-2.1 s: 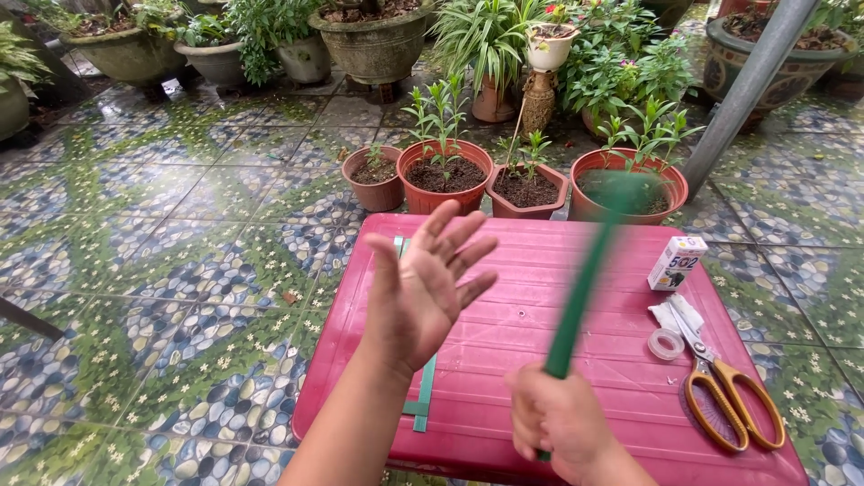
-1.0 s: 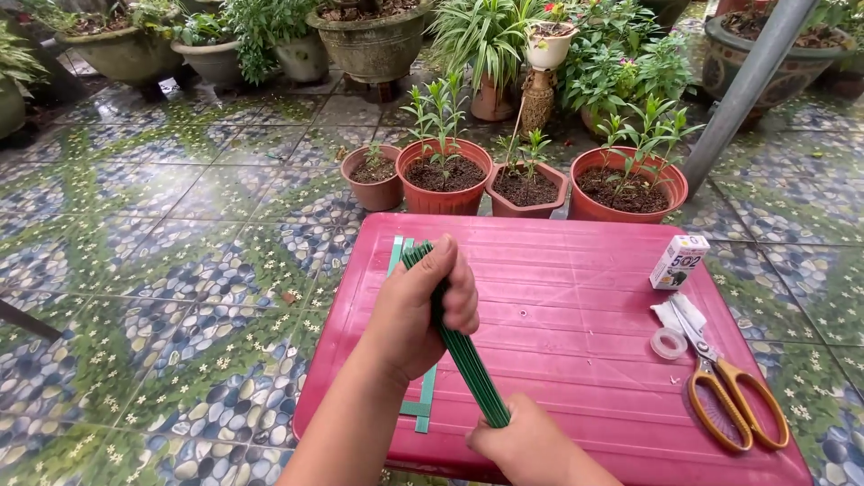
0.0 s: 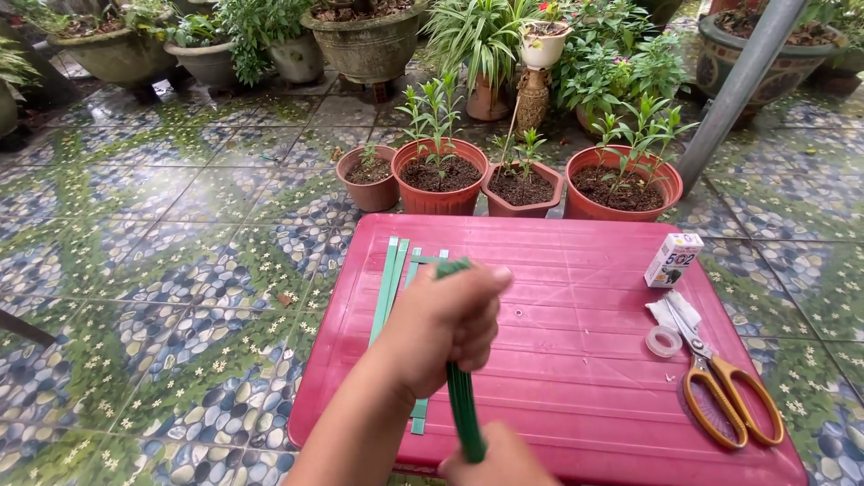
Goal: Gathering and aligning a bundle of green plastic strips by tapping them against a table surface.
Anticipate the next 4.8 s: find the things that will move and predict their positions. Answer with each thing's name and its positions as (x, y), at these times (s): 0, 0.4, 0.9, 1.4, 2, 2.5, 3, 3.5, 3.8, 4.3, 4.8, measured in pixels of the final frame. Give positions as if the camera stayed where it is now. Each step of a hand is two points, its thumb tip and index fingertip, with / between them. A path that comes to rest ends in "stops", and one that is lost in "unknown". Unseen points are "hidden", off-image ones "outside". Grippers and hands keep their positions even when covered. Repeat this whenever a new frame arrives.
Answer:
bundle of green plastic strips: (460, 378) (468, 372) (466, 367) (468, 371) (466, 382) (465, 383) (454, 375) (451, 395) (454, 385) (452, 378) (455, 378)
left hand: (500, 271)/(453, 311) (443, 255)/(421, 319) (421, 256)/(406, 322) (422, 273)/(406, 338) (406, 279)/(397, 346) (397, 280)/(388, 344) (438, 287)/(406, 335) (491, 306)/(449, 342) (421, 279)/(398, 342) (387, 233)/(404, 322) (404, 270)/(396, 334)
right hand: (457, 463)/(479, 463) (441, 445)/(474, 469) (444, 447)/(480, 472) (451, 440)/(487, 469) (448, 449)/(482, 474) (445, 452)/(487, 472) (450, 456)/(482, 473) (452, 479)/outside (444, 462)/(497, 470) (463, 447)/(501, 446) (472, 444)/(512, 443)

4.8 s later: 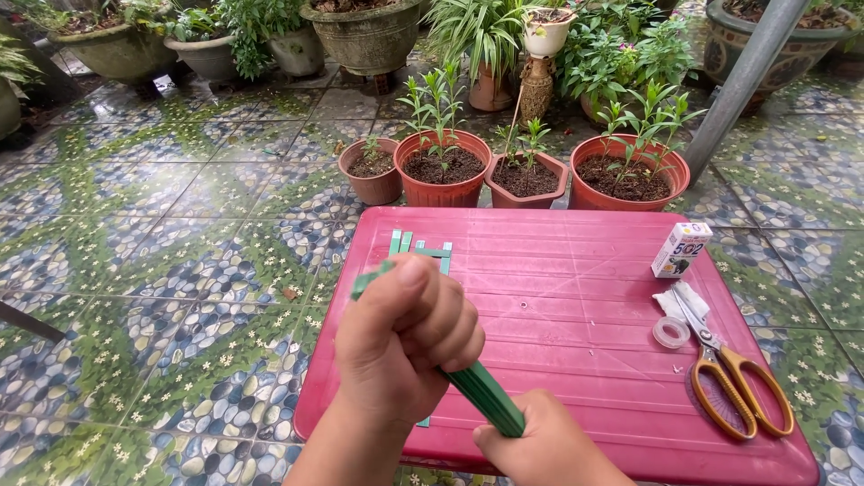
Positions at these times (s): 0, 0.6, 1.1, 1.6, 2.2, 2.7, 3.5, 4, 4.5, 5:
bundle of green plastic strips: (462, 371) (457, 392) (467, 413) (470, 381) (476, 383) (461, 361) (468, 381) (465, 366) (473, 376) (486, 393)
left hand: (408, 263)/(401, 328) (505, 297)/(452, 335) (554, 361)/(481, 381) (417, 292)/(395, 342) (389, 294)/(382, 352) (421, 273)/(393, 324) (462, 292)/(432, 337) (414, 270)/(396, 318) (447, 279)/(429, 335) (455, 287)/(444, 340)
right hand: (479, 437)/(520, 436) (461, 474)/(495, 463) (453, 469)/(476, 458) (465, 441)/(514, 452) (475, 430)/(521, 444) (479, 431)/(519, 438) (475, 448)/(509, 449) (472, 438)/(512, 450) (463, 451)/(501, 463) (463, 465)/(484, 479)

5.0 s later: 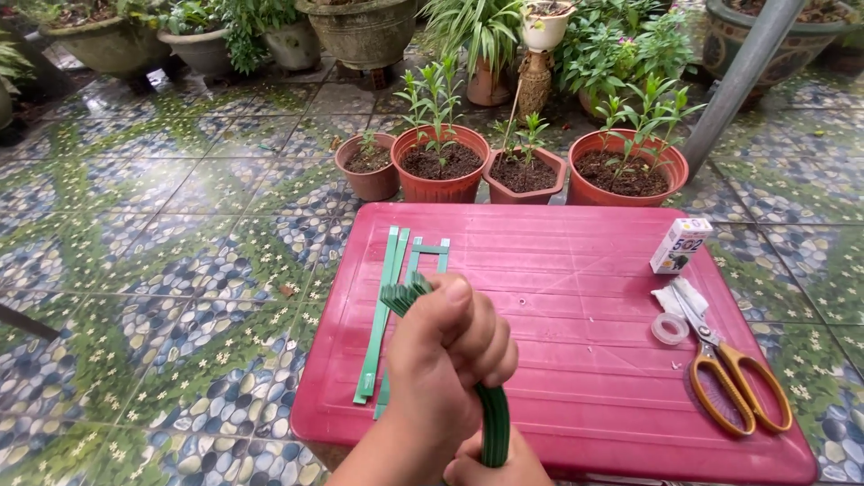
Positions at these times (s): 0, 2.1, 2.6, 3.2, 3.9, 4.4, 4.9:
bundle of green plastic strips: (486, 389) (469, 398) (460, 377) (513, 339) (509, 337) (605, 298) (618, 286)
ladder-shaped green strip frame: (428, 263) (428, 263) (428, 263) (428, 263) (428, 263) (428, 263) (448, 312)
left hand: (454, 282)/(443, 336) (455, 281)/(427, 344) (440, 257)/(428, 306) (527, 316)/(543, 330) (528, 311)/(538, 325) (421, 298)/(395, 288) (411, 329)/(409, 313)
right hand: (462, 460)/(483, 474) (454, 479)/(458, 471) (458, 470)/(499, 458) (478, 413)/(513, 434) (499, 380)/(502, 385) (579, 316)/(594, 344) (589, 308)/(605, 336)

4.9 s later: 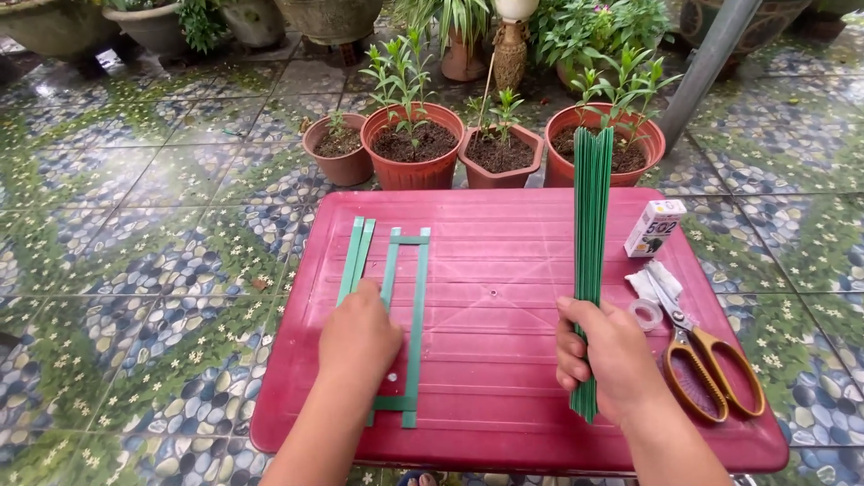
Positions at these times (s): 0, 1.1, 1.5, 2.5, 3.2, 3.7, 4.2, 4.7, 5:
bundle of green plastic strips: (587, 277) (551, 296) (449, 332) (408, 332) (426, 341) (414, 340) (400, 333) (416, 343) (414, 339)
ladder-shaped green strip frame: (401, 321) (492, 322) (492, 322) (492, 322) (466, 316) (460, 317) (458, 319) (475, 321) (481, 321)
single green plastic strip: hidden hidden hidden (626, 309) (568, 319) (552, 326) (536, 358) (532, 362) (521, 365)
left hand: (378, 329)/(375, 312) (489, 331)/(484, 311) (471, 320)/(482, 334) (438, 325)/(439, 335) (462, 375)/(441, 325) (443, 372)/(432, 337) (404, 369)/(422, 331) (447, 390)/(421, 346) (451, 366)/(424, 343)
right hand: (559, 301)/(575, 330) (529, 326)/(537, 339) (472, 366)/(478, 397) (666, 280)/(670, 283) (596, 303)/(591, 322) (612, 306)/(599, 305) (597, 337)/(631, 362) (599, 337)/(602, 351) (586, 343)/(593, 353)

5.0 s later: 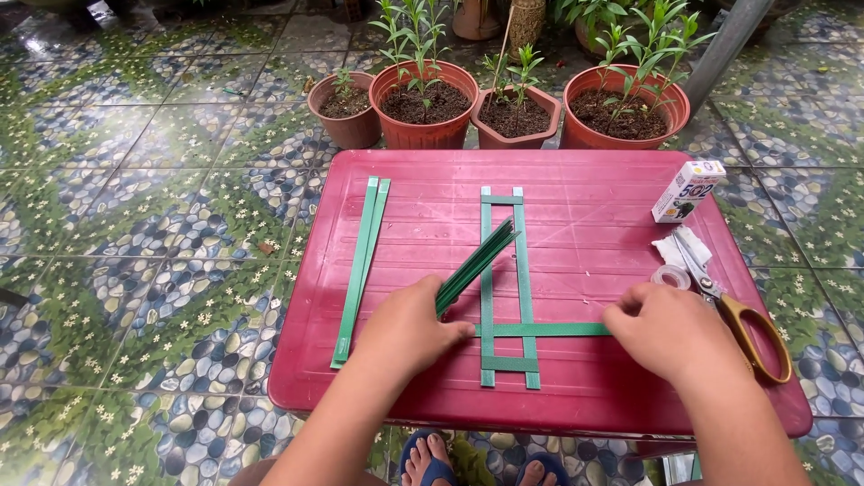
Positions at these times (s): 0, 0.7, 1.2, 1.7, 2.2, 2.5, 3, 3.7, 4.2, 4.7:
bundle of green plastic strips: (435, 302) (411, 296) (414, 299) (435, 289) (458, 313) (431, 295) (360, 277) (340, 264) (339, 270) (352, 260)
single green plastic strip: (547, 329) (505, 330) stops
single green plastic strip: hidden hidden hidden hidden (525, 300) (545, 288) (559, 252) (561, 270) (622, 373) (626, 398)
pair of green plastic strips: (358, 270) (358, 270) (358, 270) (358, 270) (358, 270) (358, 270) (358, 270) (358, 270) (358, 270) (375, 267)
left hand: (473, 329)/(444, 307) (433, 321)/(429, 308) (437, 325)/(428, 316) (454, 301)/(457, 304) (479, 332)/(479, 326) (457, 300)/(465, 285) (374, 261)/(379, 257) (361, 241)/(366, 232) (366, 276)/(339, 284) (373, 261)/(358, 280)
right hand: (614, 309)/(617, 320) (528, 379)/(535, 323) (525, 367)/(537, 329) (588, 275)/(581, 255) (574, 271)/(575, 270) (635, 250)/(643, 256) (679, 245)/(679, 254) (681, 247)/(678, 258) (675, 248)/(669, 255) (613, 259)/(586, 282)

